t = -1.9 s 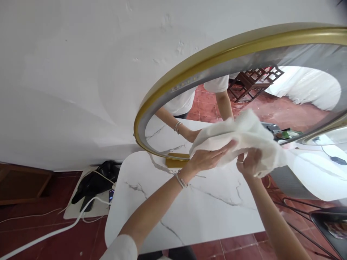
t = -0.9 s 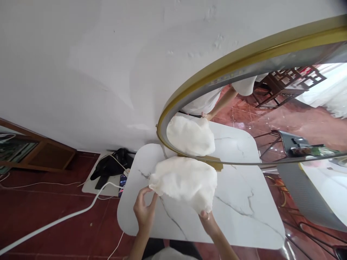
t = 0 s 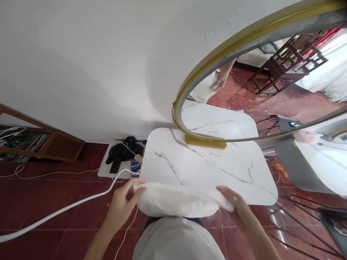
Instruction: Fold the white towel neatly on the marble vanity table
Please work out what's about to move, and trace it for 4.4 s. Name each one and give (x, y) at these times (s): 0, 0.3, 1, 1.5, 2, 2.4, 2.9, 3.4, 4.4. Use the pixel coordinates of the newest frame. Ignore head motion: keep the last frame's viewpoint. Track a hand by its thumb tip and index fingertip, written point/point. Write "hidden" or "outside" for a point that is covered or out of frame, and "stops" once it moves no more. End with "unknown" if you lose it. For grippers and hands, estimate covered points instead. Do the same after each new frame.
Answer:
white towel: (178, 199) (175, 176) (170, 166) (171, 151) (169, 169) (170, 163) (171, 146) (173, 150) (170, 172)
left hand: (144, 186)/(144, 184) (153, 152)/(154, 151) (167, 149)/(164, 139) (168, 138)/(170, 133) (167, 160)/(167, 150) (170, 153)/(171, 144) (171, 132)/(171, 126) (172, 144)/(171, 134) (163, 174)/(167, 163)
right hand: (220, 189)/(217, 188) (198, 156)/(198, 155) (175, 153)/(177, 143) (176, 138)/(175, 132) (189, 153)/(189, 149) (174, 151)/(173, 143) (175, 132)/(177, 127) (177, 142)/(180, 135) (168, 176)/(168, 164)

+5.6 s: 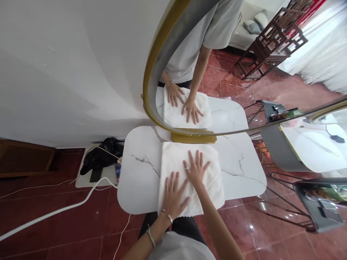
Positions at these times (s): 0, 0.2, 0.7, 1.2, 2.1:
white towel: (191, 178) (214, 176) (230, 156) (236, 156) (205, 163)
left hand: (190, 197)/(188, 179) (213, 195)/(212, 177) (230, 159)/(227, 146) (238, 160)/(236, 146) (203, 165)/(202, 152)
right hand: (186, 161)/(190, 151) (210, 161)/(214, 152) (224, 136)/(227, 131) (242, 141)/(249, 137) (204, 148)/(209, 139)

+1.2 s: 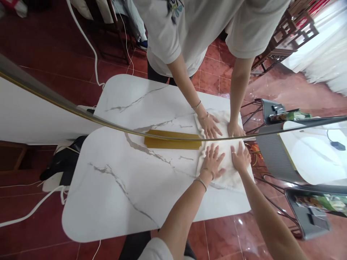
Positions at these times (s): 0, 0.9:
white towel: (224, 165) (184, 176)
left hand: (225, 171)/(224, 154) (181, 178)/(182, 162)
right hand: (233, 147)/(241, 143) (184, 157)/(192, 146)

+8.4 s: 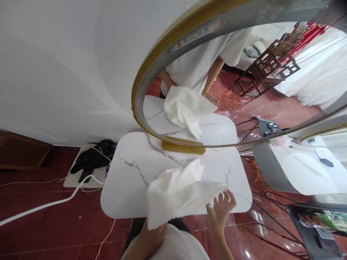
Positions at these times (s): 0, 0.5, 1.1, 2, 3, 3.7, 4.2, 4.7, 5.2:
white towel: (182, 194) (171, 189) (169, 186) (162, 184) (138, 259) (142, 186) (141, 161) (141, 166) (145, 156)
left hand: (164, 221)/(169, 217) (146, 211)/(143, 196) (135, 199)/(137, 197) (121, 194)/(122, 196) unknown
right hand: (206, 199)/(223, 188) (198, 184)/(196, 177) (193, 178)/(193, 176) (195, 171)/(197, 170) (203, 212)/(215, 212) (156, 169)/(159, 158) (149, 146)/(153, 136) (150, 151)/(154, 142) (151, 140)/(152, 135)

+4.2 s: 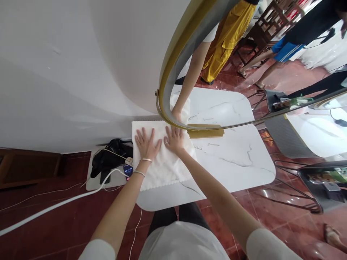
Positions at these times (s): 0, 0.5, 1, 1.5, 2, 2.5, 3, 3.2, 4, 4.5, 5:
white towel: (162, 154) (163, 158) (164, 148) (167, 177) (164, 158) (165, 174) (204, 172) (212, 170) (234, 157) (235, 146) (248, 158)
left hand: (160, 140)/(153, 129) (161, 147)/(159, 136) (163, 140)/(160, 131) (166, 196)/(161, 179) (161, 163)/(156, 151) (162, 189)/(159, 174) (201, 187)/(201, 170) (208, 184)/(208, 168) (231, 166)/(231, 152) (232, 133)/(229, 124) (249, 162)/(246, 148)
right hand: (166, 137)/(167, 127) (168, 142)/(170, 133) (166, 131)/(166, 125) (170, 186)/(172, 169) (172, 155)/(173, 146) (172, 172)/(174, 159) (214, 165)/(213, 158) (212, 156)/(215, 147) (231, 145)/(234, 137) (231, 129)/(230, 125) (251, 149)/(256, 141)

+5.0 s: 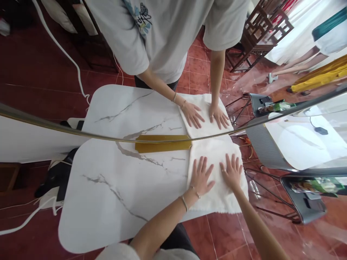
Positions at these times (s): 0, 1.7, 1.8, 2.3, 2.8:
white towel: (217, 176) (110, 215) (110, 212) (101, 233) hidden
left hand: (216, 182)/(214, 165) (86, 190)/(82, 184) (87, 182)/(81, 179) (91, 210)/(102, 202) unknown
right hand: (222, 165)/(228, 155) (135, 194)/(139, 183) (135, 196)/(139, 184) (134, 209)/(140, 195) unknown

